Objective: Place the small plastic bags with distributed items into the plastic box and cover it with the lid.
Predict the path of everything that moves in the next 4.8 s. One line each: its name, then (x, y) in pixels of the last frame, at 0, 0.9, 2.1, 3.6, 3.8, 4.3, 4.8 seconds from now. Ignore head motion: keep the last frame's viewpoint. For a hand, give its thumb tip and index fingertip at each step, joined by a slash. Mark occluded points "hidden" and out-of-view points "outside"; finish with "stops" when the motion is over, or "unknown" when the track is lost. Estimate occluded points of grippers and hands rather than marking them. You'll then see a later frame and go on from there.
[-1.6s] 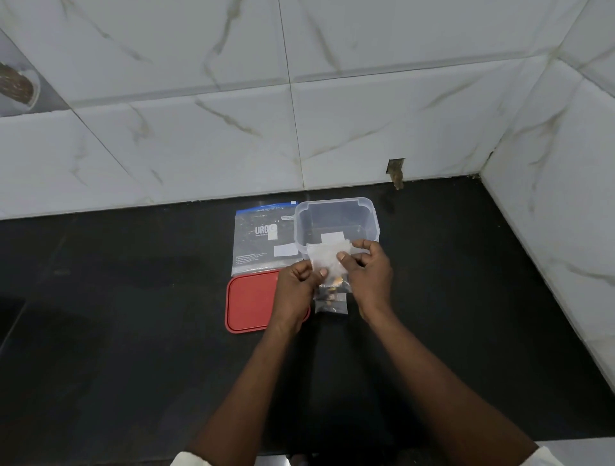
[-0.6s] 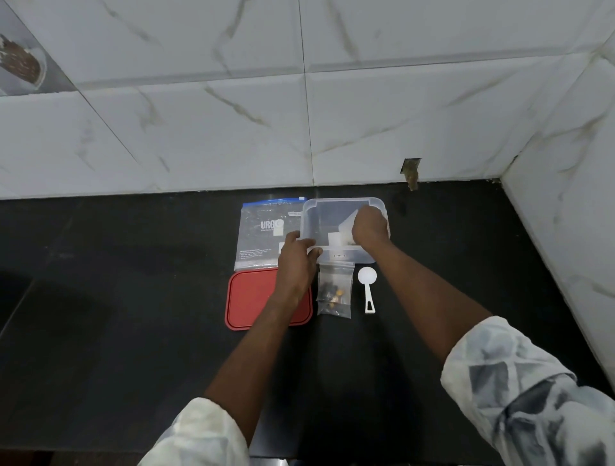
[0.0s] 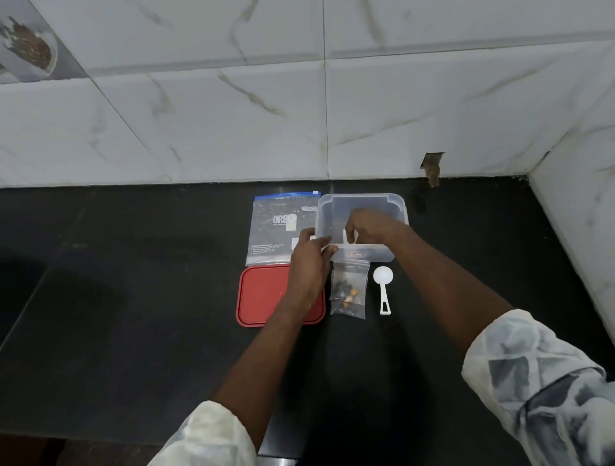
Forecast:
small clear zip bag with items: (357, 240) (373, 230) stops
small clear zip bag with items: (350, 289) (350, 289) (345, 285) (348, 236) (351, 219) (340, 231) (335, 232)
left hand: (331, 245)/(325, 238) (317, 289)/(324, 288) (333, 318)/(342, 305) (326, 250)/(326, 246) (313, 248)/(316, 229) (313, 248)/(322, 232) (315, 255)/(318, 230)
right hand: (359, 241)/(354, 242) (361, 267)/(371, 278) (348, 290)/(351, 292) (367, 237)/(365, 236) (367, 224)/(369, 217) (351, 221)/(355, 213) (346, 238)/(335, 221)

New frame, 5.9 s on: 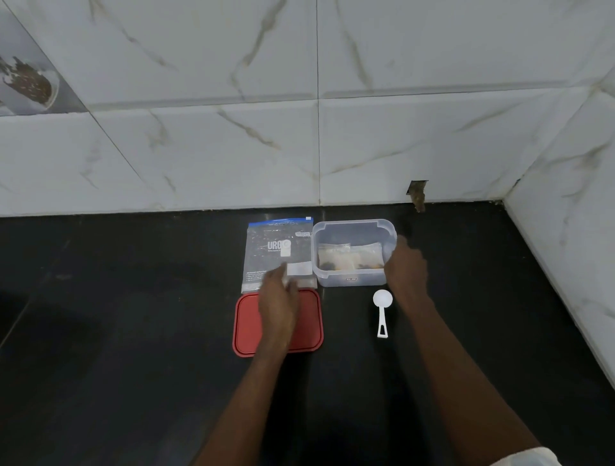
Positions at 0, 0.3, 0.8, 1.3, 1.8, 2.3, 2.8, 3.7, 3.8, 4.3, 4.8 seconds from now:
red plastic lid: (279, 323) (281, 322) (290, 328) (303, 263) (357, 237) (354, 244) stops
white plastic measuring spoon: (382, 312) (382, 312) (382, 312) (382, 312) (382, 312) (382, 312) (382, 312) (382, 312) (382, 312) (382, 312) (396, 315)
left hand: (290, 281)/(283, 266) (239, 323)/(233, 322) (240, 328)/(247, 332) (234, 239)/(250, 258) (314, 243)/(316, 238) (315, 253)/(311, 246) (342, 265)/(344, 256) (341, 234)/(326, 217) (342, 234)/(327, 218) (343, 238)/(326, 219) (349, 270)/(347, 266)
right hand: (394, 257)/(397, 244) (394, 246)/(409, 239) (335, 304)/(346, 315) (377, 226)/(361, 252) (406, 240)/(400, 231) (402, 247)/(395, 243) (390, 298)/(395, 309) (368, 233)/(372, 211) (366, 234)/(372, 211) (358, 238)/(370, 213) (385, 299)/(391, 305)

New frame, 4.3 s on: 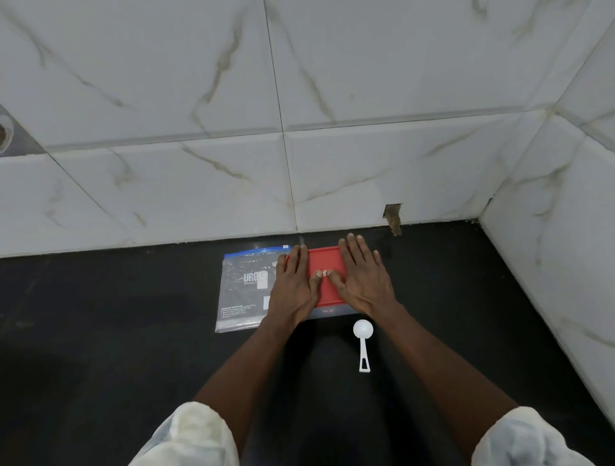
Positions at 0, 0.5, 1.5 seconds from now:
white plastic measuring spoon: (363, 344) (363, 347) (359, 266)
left hand: (318, 270)/(301, 249) (324, 304)/(322, 299) (312, 315)/(320, 298)
right hand: (333, 269)/(345, 240) (364, 333)/(371, 339) (362, 264)/(366, 271)

